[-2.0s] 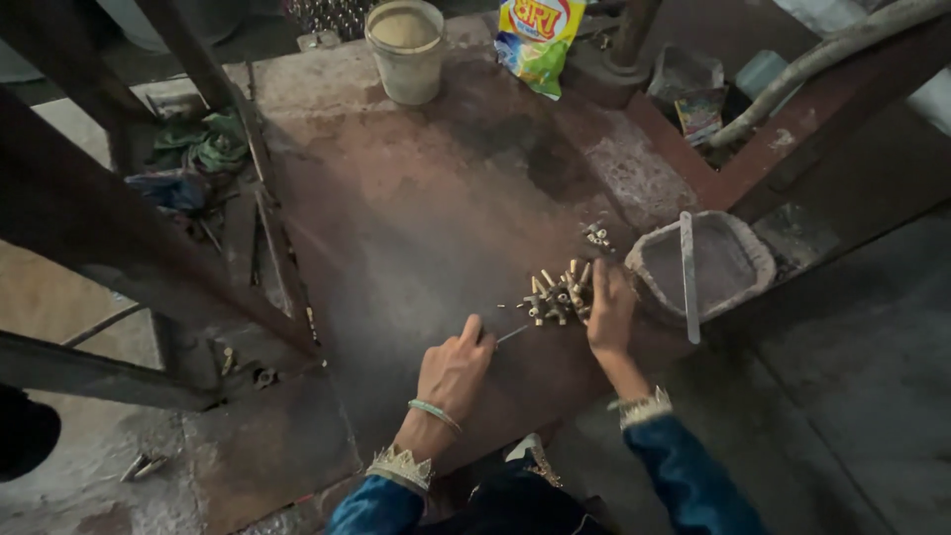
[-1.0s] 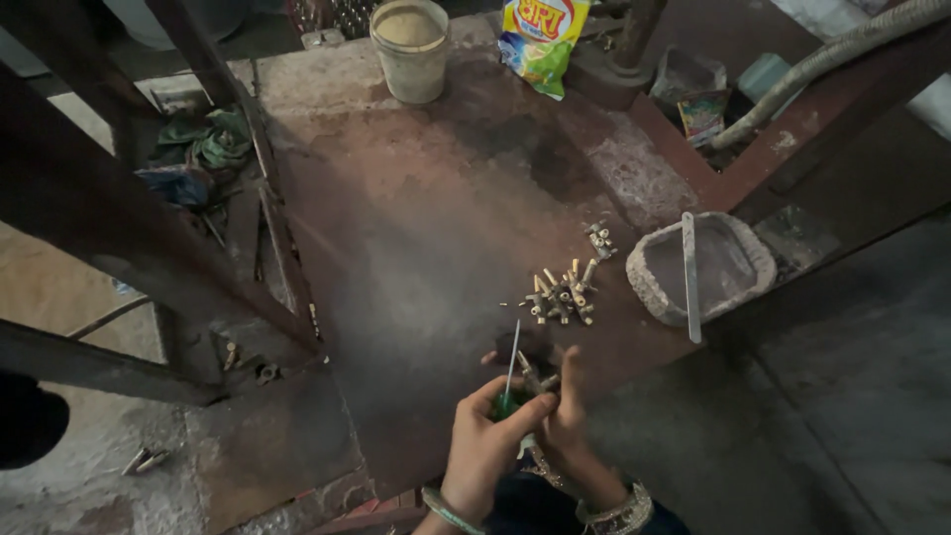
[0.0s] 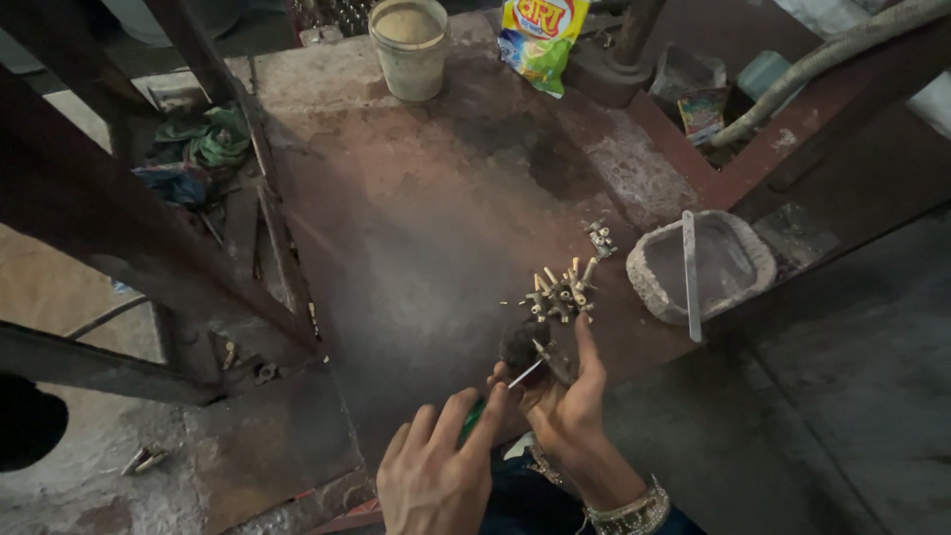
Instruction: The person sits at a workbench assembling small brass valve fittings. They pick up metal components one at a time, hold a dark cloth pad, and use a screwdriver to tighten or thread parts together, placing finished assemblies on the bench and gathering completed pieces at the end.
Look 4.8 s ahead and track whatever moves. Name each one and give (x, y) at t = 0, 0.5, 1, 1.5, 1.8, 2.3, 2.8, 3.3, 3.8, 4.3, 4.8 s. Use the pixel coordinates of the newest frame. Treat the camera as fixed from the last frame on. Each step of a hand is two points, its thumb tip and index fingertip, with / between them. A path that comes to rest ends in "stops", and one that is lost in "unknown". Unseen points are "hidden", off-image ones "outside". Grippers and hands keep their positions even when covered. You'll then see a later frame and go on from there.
green-handled screwdriver: (493, 398) (504, 402) (496, 410) (494, 410) (497, 416) (493, 419) (494, 419) (494, 422) (493, 422) (481, 409) (483, 410)
dark cloth pad: (523, 348) (523, 348) (520, 346) (518, 344) (524, 344) (526, 342) (528, 342) (527, 343) (527, 343) (552, 333) (611, 271)
single brass valve fitting: (551, 360) (550, 365) (551, 359) (548, 358) (554, 358) (554, 357) (556, 358) (555, 359) (554, 358) (573, 336) (624, 277)
left hand: (476, 432)/(499, 384) (489, 434)/(494, 391) (499, 428)/(483, 414) (494, 423)/(477, 402) (493, 434)/(485, 406) (486, 434)/(478, 417) (483, 432)/(476, 420) (490, 434)/(475, 417) (498, 429)/(477, 429) (483, 421)/(468, 399) (478, 421)/(465, 405)
right hand: (589, 323)/(520, 341) (579, 337)/(550, 321) (587, 320)/(532, 323) (536, 351)/(561, 293) (589, 315)/(531, 327) (559, 338)/(558, 297) (594, 320)/(540, 319) (588, 318)/(539, 323) (580, 319)/(537, 315) (588, 315)/(542, 325) (666, 257)/(635, 255)

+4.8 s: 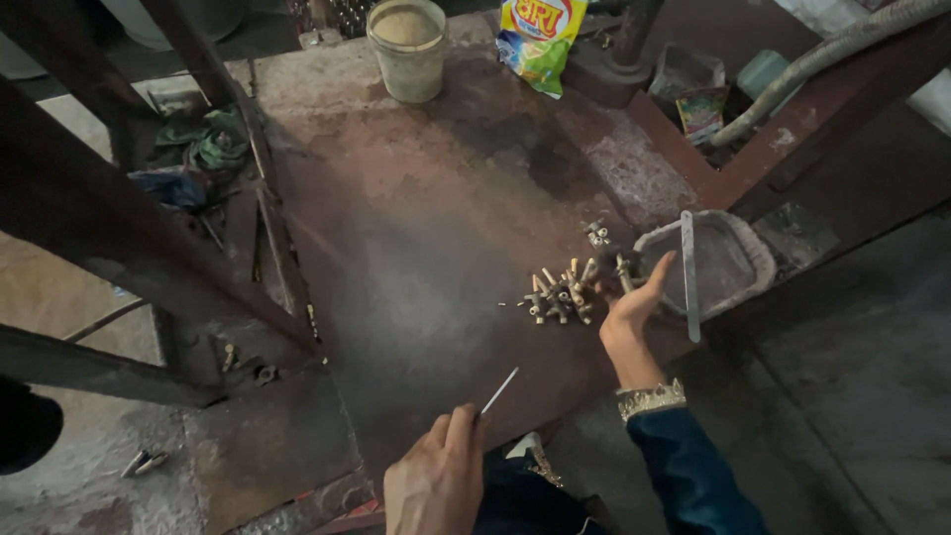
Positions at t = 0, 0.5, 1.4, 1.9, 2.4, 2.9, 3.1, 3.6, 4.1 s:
green-handled screwdriver: (483, 412) (482, 417) (450, 338) (468, 285) (329, 289) stops
dark cloth pad: (612, 270) (578, 254) (592, 251) (581, 255) (588, 256) (586, 252) (592, 249) (597, 281) (597, 292)
left hand: (479, 423)/(466, 406) (482, 428)/(470, 419) (452, 370)/(440, 343) (471, 296)/(461, 292) (332, 307)/(320, 294) (541, 317)/(517, 285) (526, 322)/(506, 309) (549, 320)/(524, 320) (562, 311)/(545, 316)
right hand: (668, 257)/(637, 254) (570, 259)/(562, 263) (603, 256)/(582, 251) (593, 259)/(576, 255) (598, 258)/(575, 250) (597, 257)/(578, 248) (592, 261)/(577, 249) (587, 299)/(588, 293) (582, 308)/(601, 297)

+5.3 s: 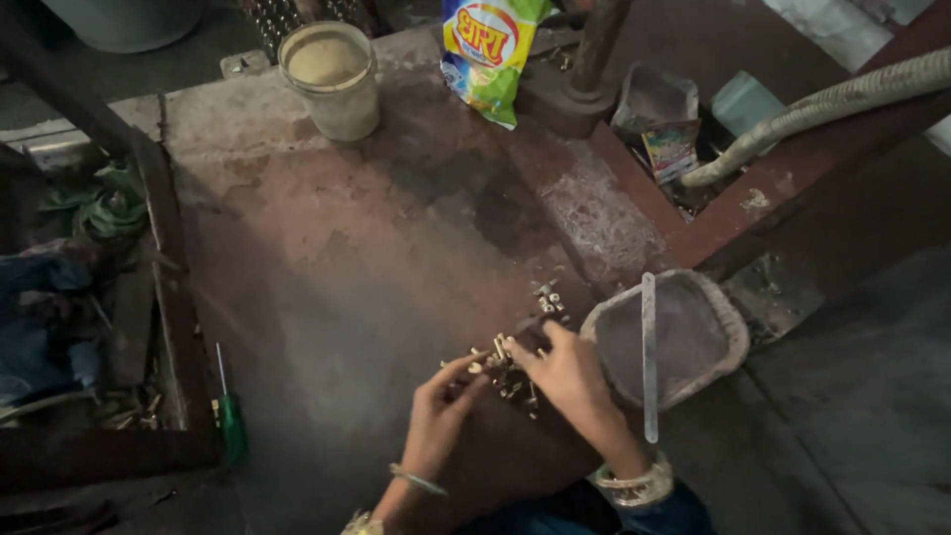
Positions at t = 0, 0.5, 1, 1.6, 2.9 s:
dark cloth pad: (535, 336) (553, 334) (548, 393) (547, 421) (558, 292)
bunch of brass valve fittings: (498, 372) (503, 368) (466, 413) (458, 421) (507, 234)
left hand: (489, 387)/(489, 358) (486, 395)/(495, 359) (467, 382)/(474, 381) (437, 384)/(463, 386) (444, 261)/(447, 250)
right hand: (517, 333)/(526, 341) (545, 336)/(542, 332) (525, 417)/(544, 405) (549, 393)/(540, 399) (550, 323)/(564, 288)

